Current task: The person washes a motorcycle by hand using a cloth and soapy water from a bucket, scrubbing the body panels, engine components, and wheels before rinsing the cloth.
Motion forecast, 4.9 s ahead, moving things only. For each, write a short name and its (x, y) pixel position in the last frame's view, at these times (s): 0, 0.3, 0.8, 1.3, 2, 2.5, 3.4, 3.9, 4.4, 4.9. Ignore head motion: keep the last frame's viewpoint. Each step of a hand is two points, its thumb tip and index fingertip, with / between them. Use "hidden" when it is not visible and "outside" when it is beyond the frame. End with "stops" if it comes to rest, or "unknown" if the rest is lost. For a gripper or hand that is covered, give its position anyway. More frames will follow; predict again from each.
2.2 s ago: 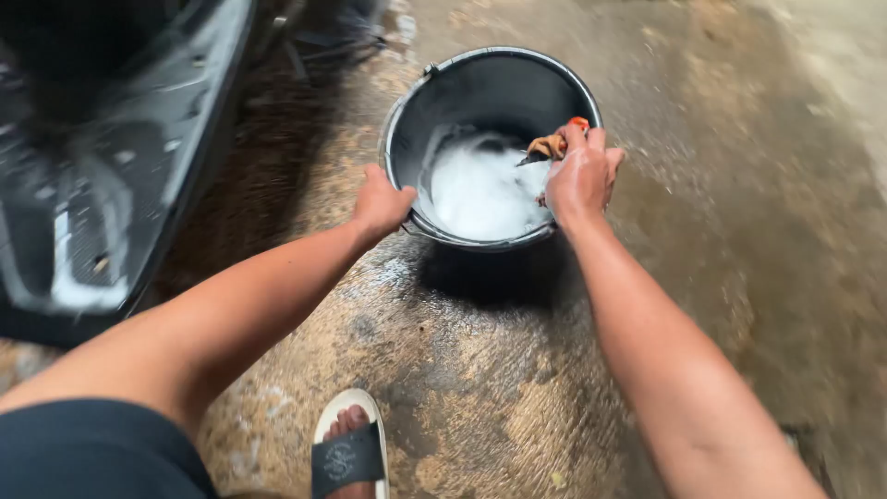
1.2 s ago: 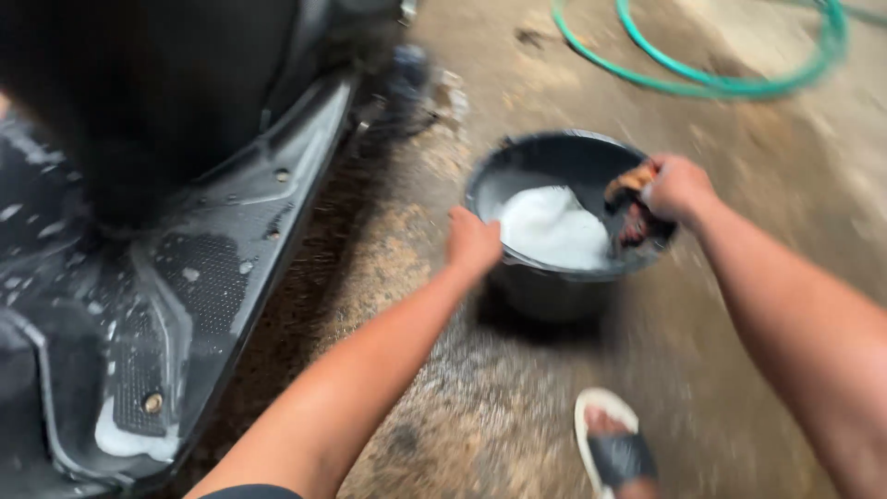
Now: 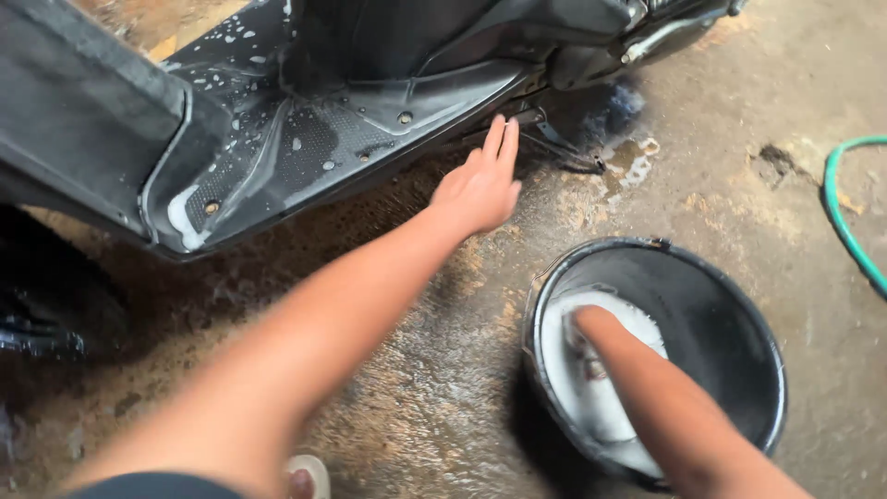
orange and black patterned cloth: (585, 349) (602, 348) (568, 163) (422, 179) (445, 237) (443, 227) (472, 264) (424, 304) (437, 189) (435, 197)
metal side kickstand with spring: (499, 125) (449, 162) (412, 177) (384, 154) (384, 154) (418, 188) (448, 193) (463, 211) (444, 185) (455, 189)
left hand: (514, 190)/(507, 121) (507, 198)/(500, 164) (416, 274)/(433, 248) (402, 187)/(403, 176) (415, 215)/(418, 227) (401, 217)/(405, 225) (460, 242)/(455, 251) (449, 275)/(446, 282) (424, 177)/(438, 175) (439, 184)/(444, 181)
right hand: (598, 344)/(580, 319) (604, 349)/(585, 323) (579, 172)/(567, 158) (432, 173)/(441, 155) (462, 212)/(449, 213) (451, 190)/(436, 204) (486, 257)/(489, 252) (451, 283)/(447, 283) (454, 186)/(457, 194) (477, 181)/(476, 202)

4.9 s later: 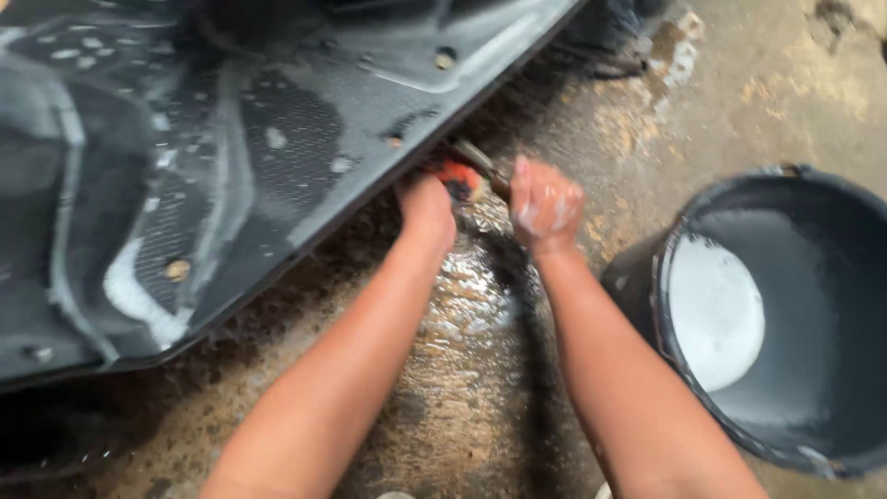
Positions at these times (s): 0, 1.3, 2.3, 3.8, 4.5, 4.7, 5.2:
orange and black patterned cloth: (455, 180) (475, 197) (499, 152) (589, 58) (600, 12) outside (514, 14)
metal side kickstand with spring: (488, 172) (530, 162) (467, 189) (436, 128) (477, 183) hidden hidden
left hand: (459, 163)/(463, 155) (467, 190)/(460, 189) (512, 208)/(455, 196) (488, 216)/(443, 205) (503, 213)/(459, 203) (496, 219)/(453, 208) (496, 216)/(455, 203)
right hand: (524, 161)/(521, 189) (549, 203)/(562, 193) (513, 134)/(507, 122) (631, 57)/(609, 35) outside outside outside

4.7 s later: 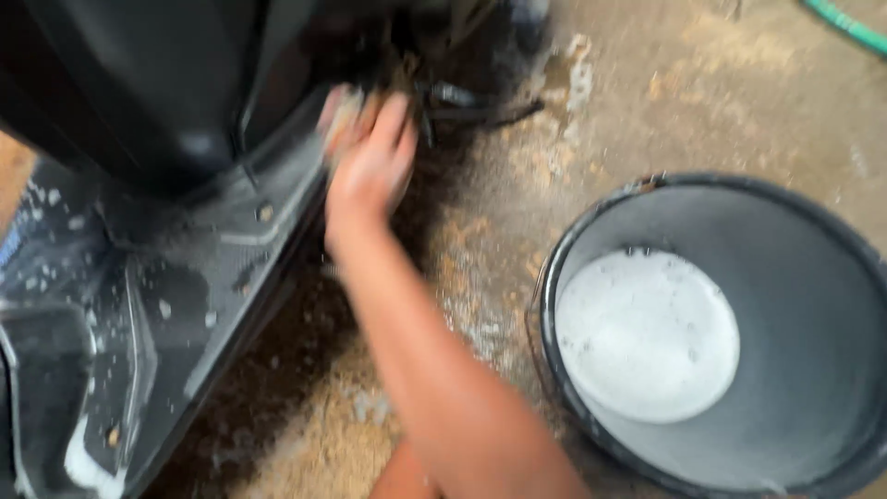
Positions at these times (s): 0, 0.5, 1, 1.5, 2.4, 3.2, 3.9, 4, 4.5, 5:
orange and black patterned cloth: (355, 122) (317, 221) (309, 242) (323, 274) hidden (253, 340) (197, 363) (167, 451) (187, 410) (245, 328)
metal side kickstand with spring: hidden hidden hidden hidden (348, 205) (285, 260) stops
left hand: (421, 341)/(389, 343) (419, 340)/(388, 338) (416, 340)/(386, 333) (404, 340)/(370, 329) (454, 161)/(379, 182) (125, 394)/(113, 358) (64, 407)/(72, 366) (63, 419)/(81, 373) (75, 352)/(109, 290) (106, 384)/(89, 322)
right hand: (400, 95)/(363, 113) (352, 189)/(332, 200) (332, 200)/(318, 195) (336, 230)/(319, 219) (393, 382)/(392, 351) (287, 316)/(269, 317) (147, 413)/(180, 369) (126, 486)/(140, 436) (163, 412)/(223, 365) (266, 294)/(233, 281)

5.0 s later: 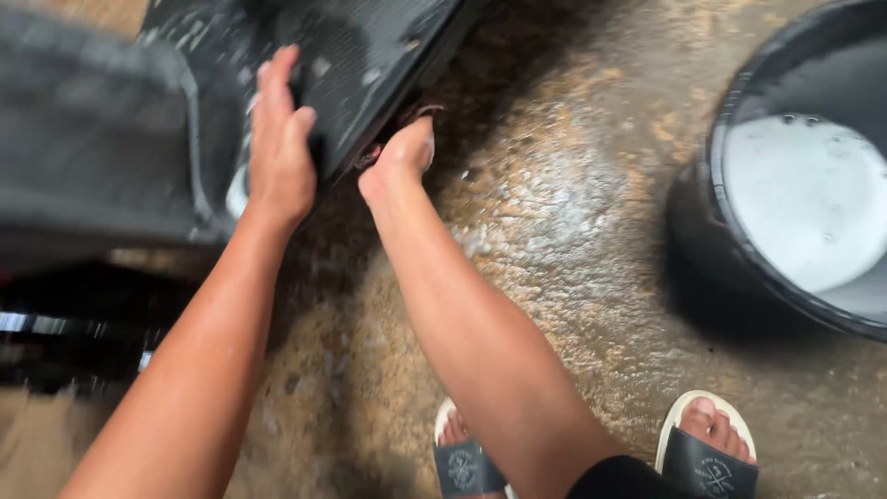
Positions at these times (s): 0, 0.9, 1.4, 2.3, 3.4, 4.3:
black plastic bucket: (797, 173) (797, 173) (797, 173) (797, 173) (797, 173) (736, 197)
orange and black patterned cloth: (392, 139) (406, 152) (418, 148) (446, 153) (463, 191) (692, 190)
left hand: (306, 127)/(293, 64) (331, 133)/(304, 69) (327, 129)/(301, 64) (320, 131)/(292, 73) (338, 106)/(293, 69) (591, 206)/(552, 192)
right hand: (427, 104)/(389, 88) (458, 106)/(424, 105) (459, 107)/(427, 118) (469, 93)/(457, 88) (475, 152)/(480, 152) (751, 222)/(678, 169)

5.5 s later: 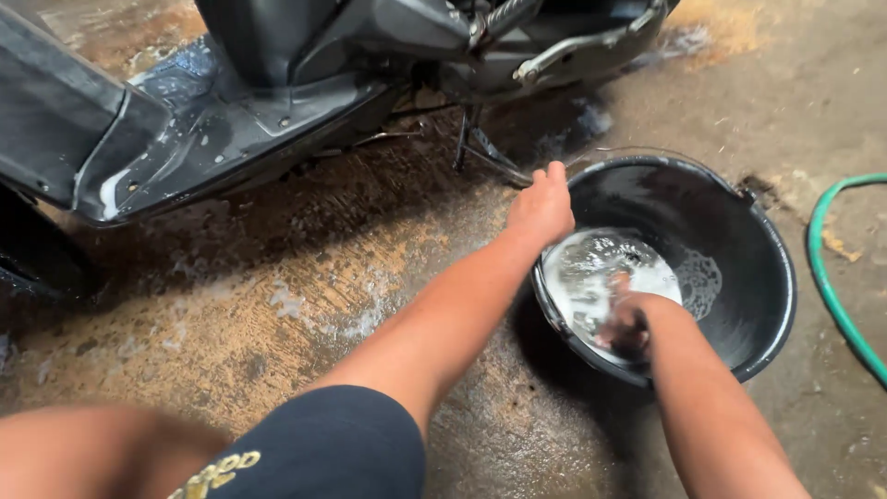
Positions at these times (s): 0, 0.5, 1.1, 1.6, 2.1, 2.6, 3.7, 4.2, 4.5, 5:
black plastic bucket: (665, 266) (626, 267) stops
orange and black patterned cloth: (621, 322) (580, 323) (675, 229) (607, 182) (427, 194) (451, 136) (540, 163) (475, 157) (434, 200) (390, 134)
metal side kickstand with spring: (381, 137) (381, 137) (381, 137) (381, 137) (381, 137) (381, 137) (381, 137) (381, 137) (381, 137) (340, 122)
left hand: (561, 211)/(554, 179) (553, 212)/(584, 174) (673, 190)/(667, 219) (596, 169)/(610, 155) (447, 173)/(452, 180) (464, 145)/(454, 143) (531, 170)/(538, 159) (465, 170)/(467, 158) (435, 185)/(443, 174) (348, 168)/(361, 143)
right hand: (613, 328)/(607, 328) (569, 327)/(560, 317) (701, 181)/(677, 198) (633, 178)/(619, 165) (440, 160)/(444, 160) (538, 176)/(543, 171) (564, 215)/(570, 215) (513, 194)/(518, 189) (443, 184)/(465, 175) (390, 128)/(394, 124)

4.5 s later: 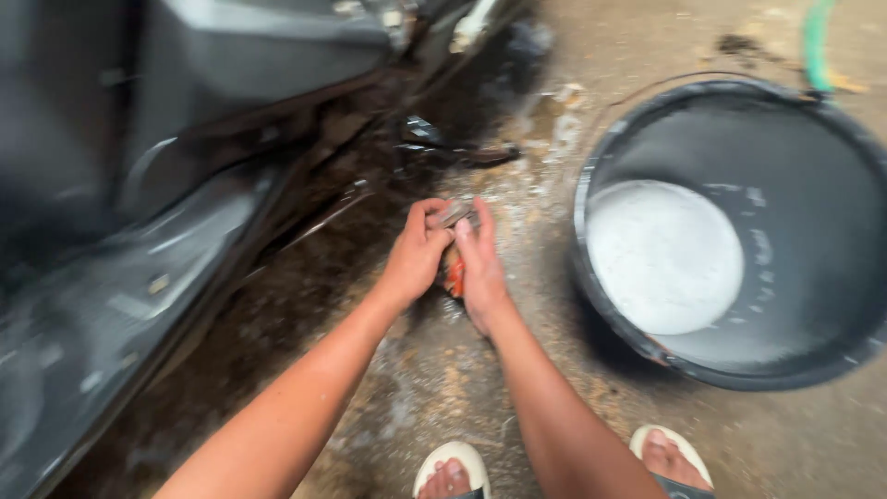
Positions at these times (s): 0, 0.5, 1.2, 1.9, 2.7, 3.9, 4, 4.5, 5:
orange and black patterned cloth: (455, 252) (346, 193) (328, 239) (319, 268) (318, 287) hidden hidden (300, 255) (327, 298)
metal side kickstand with spring: (316, 222) (293, 249) (275, 344) (260, 393) (258, 402) (279, 403) (278, 407) (240, 400) (240, 400)
left hand: (445, 230)/(444, 206) (324, 294)/(325, 251) (364, 368)/(345, 378) (346, 402)/(326, 420) (342, 405)/(324, 422) (341, 443)/(335, 440) (338, 451)/(331, 440) (312, 409)/(296, 427) (317, 405)/(302, 426)
right hand: (460, 229)/(480, 198) (343, 185)/(343, 175) (318, 220)/(322, 213) (317, 255)/(330, 230) (328, 257)/(324, 249) (304, 263)/(301, 239) (302, 267)/(304, 239) (300, 238)/(302, 215) (333, 263)/(351, 255)

